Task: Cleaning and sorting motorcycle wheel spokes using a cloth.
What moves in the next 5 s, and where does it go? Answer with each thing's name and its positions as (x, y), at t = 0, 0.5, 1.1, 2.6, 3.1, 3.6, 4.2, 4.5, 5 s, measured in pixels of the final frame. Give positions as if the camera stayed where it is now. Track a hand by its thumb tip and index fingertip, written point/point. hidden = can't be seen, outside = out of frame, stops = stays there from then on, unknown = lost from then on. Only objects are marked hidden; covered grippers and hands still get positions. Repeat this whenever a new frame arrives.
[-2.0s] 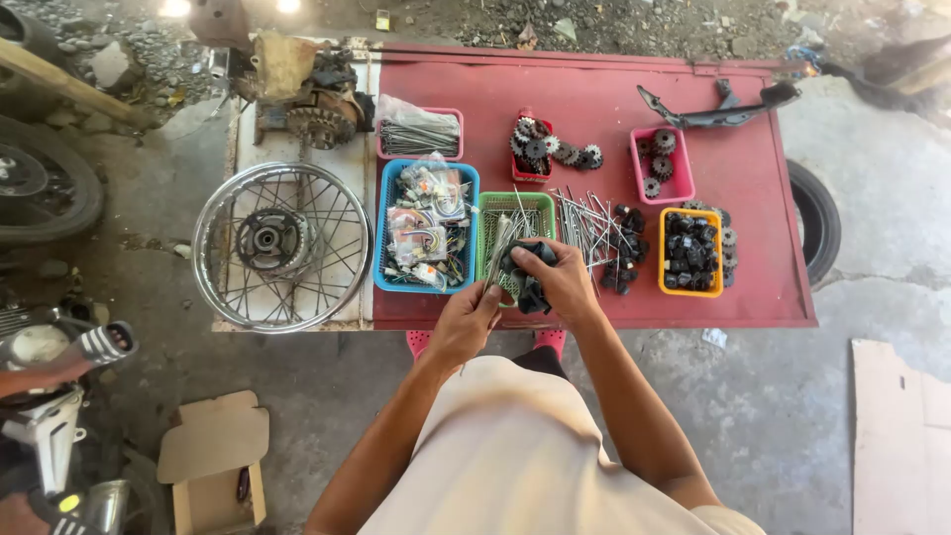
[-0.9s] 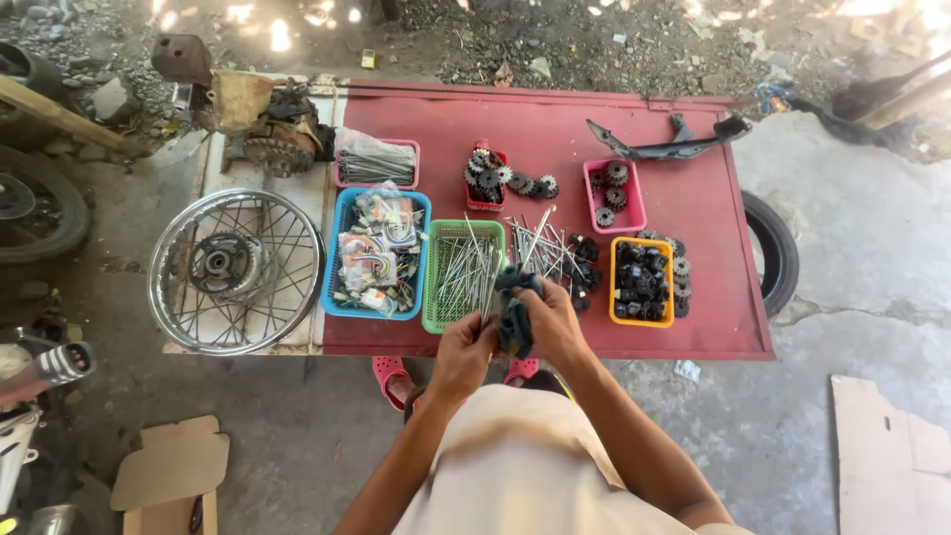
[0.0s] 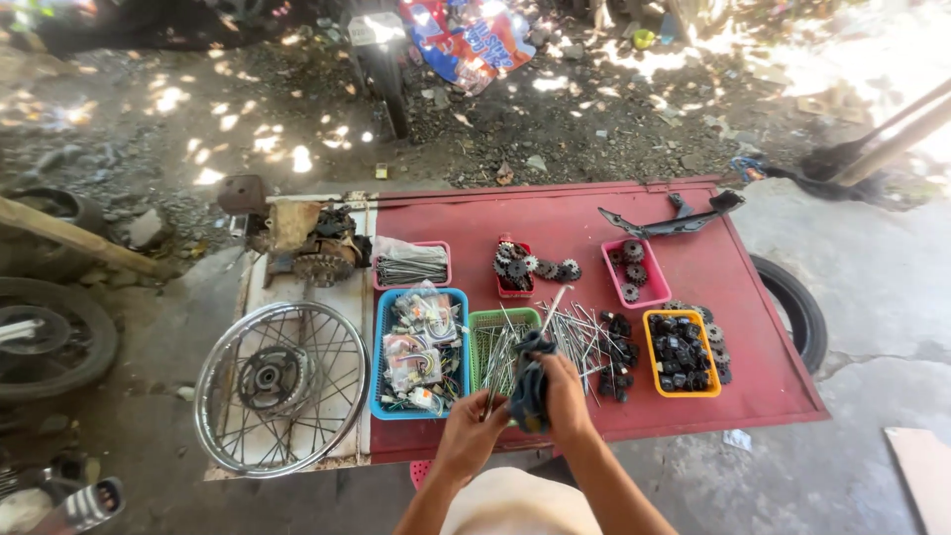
dark blue-grey cloth: (530, 383) (536, 384) (589, 355) (547, 386) (607, 345) (608, 316) (537, 382) (583, 342) (599, 339)
small bunch of steel spokes: (492, 392) (483, 396) (560, 349) (515, 373) (567, 360) (552, 364) (492, 375) (508, 378) (549, 371)
single steel spoke: (542, 330) (568, 315) (598, 297) (563, 329) (607, 322) (603, 369) (560, 376) (537, 380) (589, 340)
left hand: (517, 407)/(515, 417) (505, 418)/(493, 425) (587, 369)/(592, 351) (528, 403)/(535, 398) (583, 387)/(590, 388) (566, 394)/(572, 396) (515, 401)/(510, 407) (523, 405)/(518, 413) (570, 397)/(572, 403)
right hand: (540, 358)/(524, 351) (550, 371)/(536, 355) (597, 339)/(579, 334) (560, 364)/(545, 362) (617, 330)/(596, 325) (622, 291)/(604, 291) (552, 368)/(536, 353) (604, 323)/(587, 315) (611, 316)/(594, 318)

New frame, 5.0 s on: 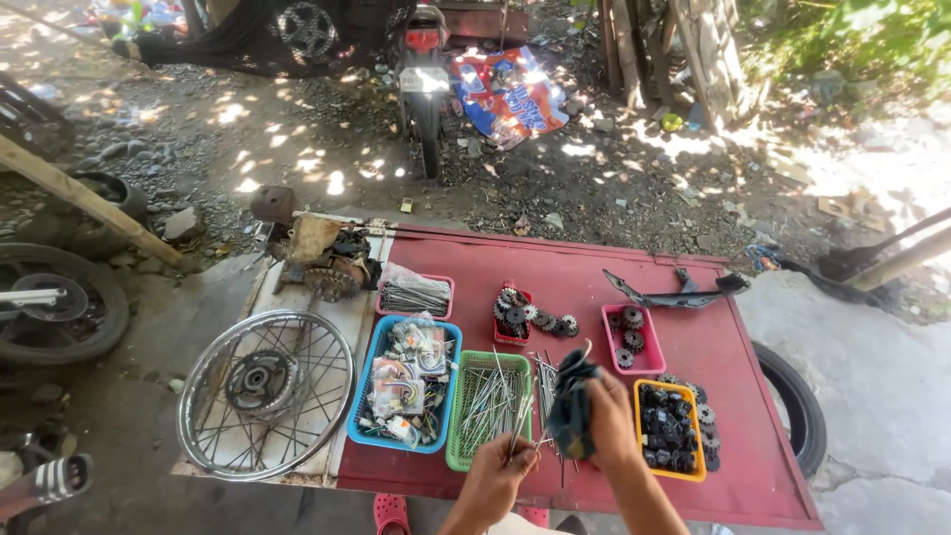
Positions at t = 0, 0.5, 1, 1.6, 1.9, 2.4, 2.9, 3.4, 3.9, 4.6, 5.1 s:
dark blue-grey cloth: (571, 404) (511, 442) (518, 430) (565, 393) (537, 423) (518, 423) (514, 438) (587, 432) (616, 421) (514, 454) (571, 424)
small bunch of steel spokes: (519, 428) (484, 423) (474, 421) (517, 419) (508, 415) (474, 417) (481, 435) (548, 431) (554, 465) (487, 437) (516, 446)
single steel spoke: (562, 404) (534, 395) (549, 389) (568, 383) (554, 372) (526, 402) (544, 399) (600, 395) (580, 464) (539, 409) (560, 432)
left hand: (535, 458)/(536, 464) (500, 458)/(505, 451) (488, 445)/(490, 452) (547, 446)/(535, 451) (522, 442)/(527, 438) (487, 449)/(482, 447) (491, 463)/(499, 466) (573, 463)/(569, 467) (566, 495)/(564, 498) (504, 486)/(492, 475) (531, 485)/(522, 482)
right hand: (586, 384)/(569, 383) (521, 430)/(506, 425) (534, 416)/(521, 406) (581, 372)/(564, 374) (548, 405)/(534, 403) (536, 408)/(523, 399) (523, 442)/(512, 418) (601, 420)/(586, 411) (633, 402)/(610, 399) (519, 461)/(513, 440) (586, 420)/(576, 412)

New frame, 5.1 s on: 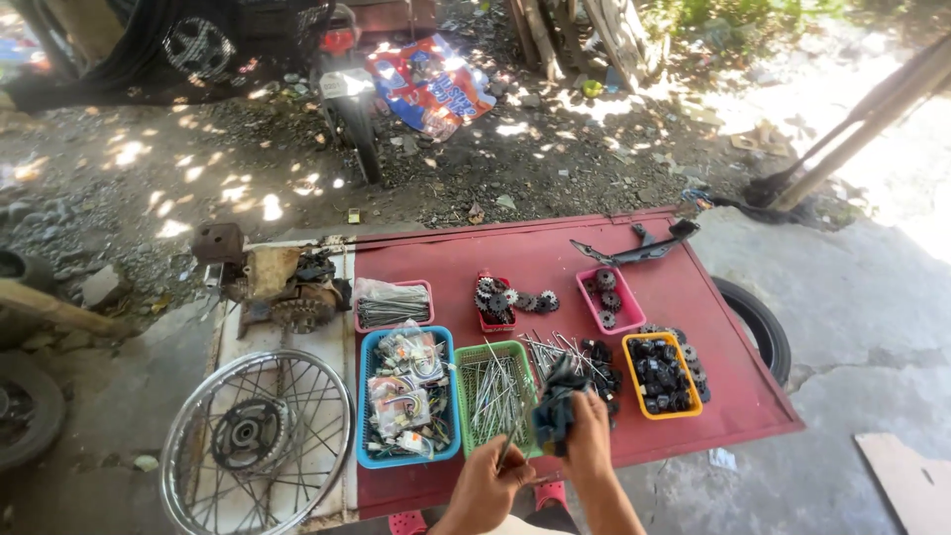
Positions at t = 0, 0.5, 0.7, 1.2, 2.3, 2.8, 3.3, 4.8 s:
dark blue-grey cloth: (556, 404) (593, 366) (579, 359) (508, 397) (581, 379) (541, 433) (528, 422) (545, 440)
small bunch of steel spokes: (508, 440) (546, 435) (526, 434) (466, 423) (533, 420) (510, 455) (457, 452) (484, 444)
single steel spoke: (546, 415) (569, 433) (552, 417) (509, 380) hidden (542, 384) hidden (525, 393)
left hand: (531, 473)/(522, 473) (572, 461)/(574, 462) (550, 458)/(554, 456) (494, 449)/(492, 449) (557, 443)/(557, 453) (540, 473)/(542, 464) (482, 481)/(483, 481) (494, 436)/(508, 442)
right hand: (569, 397)/(557, 391) (603, 350)/(592, 350) (589, 346)/(570, 341) (522, 408)/(511, 357) (591, 372)/(573, 367) (546, 414)/(535, 420) (537, 411)/(519, 408) (536, 429)/(535, 432)

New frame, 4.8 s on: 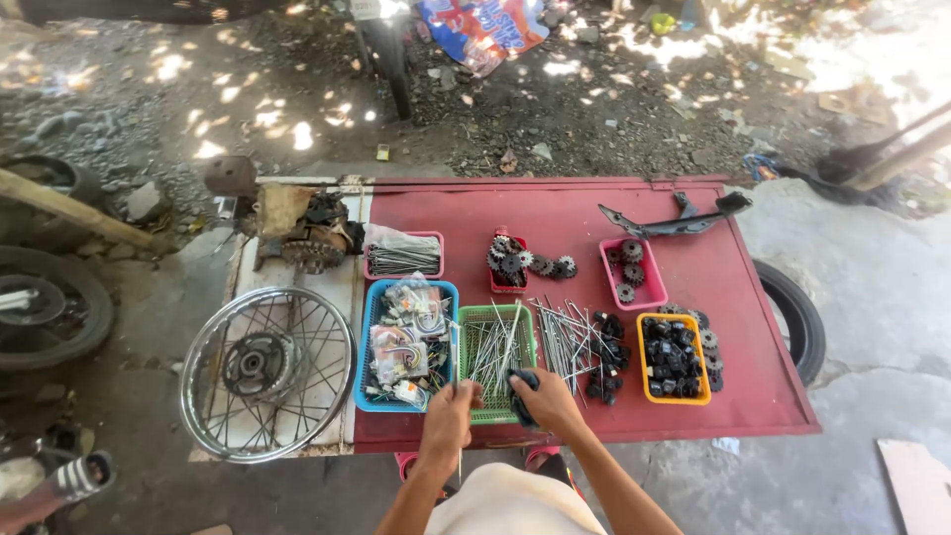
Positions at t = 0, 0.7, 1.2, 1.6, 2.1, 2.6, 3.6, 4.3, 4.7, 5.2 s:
dark blue-grey cloth: (523, 394) (517, 393) (542, 354) (564, 325) (494, 375) (566, 380) (559, 394) (504, 382) (585, 355) (570, 364)
small bunch of steel spokes: (456, 389) (478, 400) (509, 359) (522, 388) (464, 361) (482, 412) (520, 399) (477, 361) (487, 383) (510, 366)
single steel spoke: hidden (509, 371) (549, 309) (561, 383) (521, 330) (512, 416) (578, 354) (530, 329) (532, 386) (588, 338)
left hand: (467, 383)/(482, 390) (497, 390)/(495, 406) (529, 363)/(528, 380) (534, 400)/(546, 407) (490, 396)/(488, 386) (488, 452)/(488, 452) (550, 424)/(547, 419) (506, 408)/(508, 384) (497, 415)/(499, 419) (528, 396)/(526, 402)
right hand: (515, 382)/(514, 384) (521, 371)/(516, 366) (567, 345)/(544, 340) (574, 301)/(551, 312) (506, 359)/(488, 361) (584, 376)/(566, 376) (571, 379)/(557, 388) (517, 368)/(504, 380) (606, 349)/(598, 352) (583, 354)/(572, 370)

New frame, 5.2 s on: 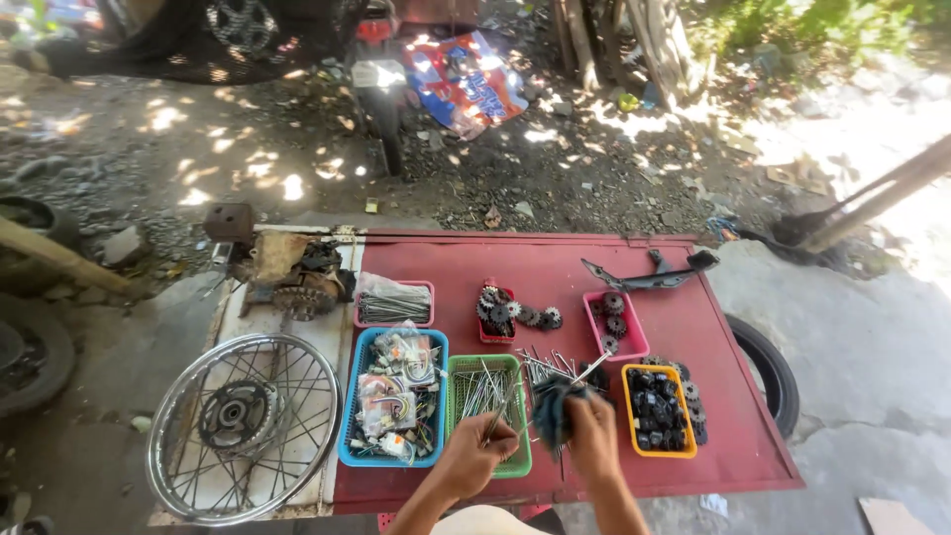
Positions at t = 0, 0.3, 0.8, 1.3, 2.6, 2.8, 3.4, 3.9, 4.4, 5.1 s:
dark blue-grey cloth: (554, 412) (581, 396) (550, 384) (517, 425) (529, 462) (525, 457) (581, 410) (572, 424) (572, 429) (563, 405)
small bunch of steel spokes: (496, 416) (521, 427) (508, 430) (483, 448) (493, 465) (483, 462) (490, 438) (502, 434) (522, 436) (491, 432)
single steel spoke: (571, 385) (575, 398) (551, 390) hidden (539, 402) (534, 401) (539, 444) (579, 411) (586, 395) (551, 414)
left hand: (515, 446)/(513, 452) (547, 459)/(543, 462) (520, 448)/(528, 453) (490, 461)/(495, 475) (526, 489)/(524, 476) (514, 479)/(509, 469) (516, 475)/(502, 472) (534, 467)/(516, 465) (554, 461)/(542, 464) (519, 466)/(505, 467)
right hand: (567, 401)/(557, 417) (592, 375)/(574, 383) (562, 365)/(548, 374) (532, 413)/(518, 420) (538, 444)/(523, 451) (533, 441)/(518, 447) (596, 400)/(577, 398) (582, 413)/(561, 406) (585, 414)/(571, 421) (571, 393)/(557, 403)

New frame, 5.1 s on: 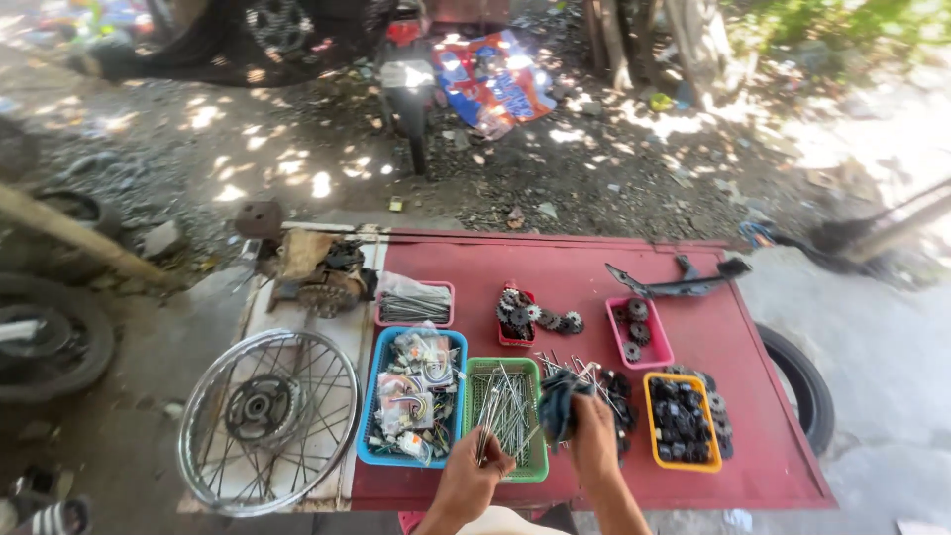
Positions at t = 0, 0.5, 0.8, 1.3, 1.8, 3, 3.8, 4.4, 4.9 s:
dark blue-grey cloth: (559, 404) (586, 418) (555, 428) (594, 417) (603, 399) (567, 423) (591, 434) (571, 450) (575, 466)
small bunch of steel spokes: (486, 427) (489, 419) (512, 413) (534, 441) (528, 433) (489, 406) (517, 455) (548, 471) (544, 482)
single steel spoke: (547, 413) (562, 426) (582, 394) (601, 391) (593, 407) hidden hidden hidden hidden
single steel spoke: hidden hidden hidden hidden hidden hidden (556, 428) (578, 415) (585, 430)
left hand: (512, 463)/(496, 463) (514, 463)/(496, 453) (530, 449)/(527, 445) (567, 465)/(558, 469) (555, 466)/(542, 467) (489, 411)/(508, 419) (530, 445)/(537, 465) (565, 479)/(577, 485) (562, 493)/(571, 498)
right hand: (569, 393)/(553, 402) (604, 410)/(586, 405) (568, 417)/(549, 412) (603, 398)/(590, 407) (614, 388)/(602, 395) (571, 415)/(557, 404) (591, 412)/(587, 406) (577, 436)/(568, 439) (583, 450)/(570, 451)

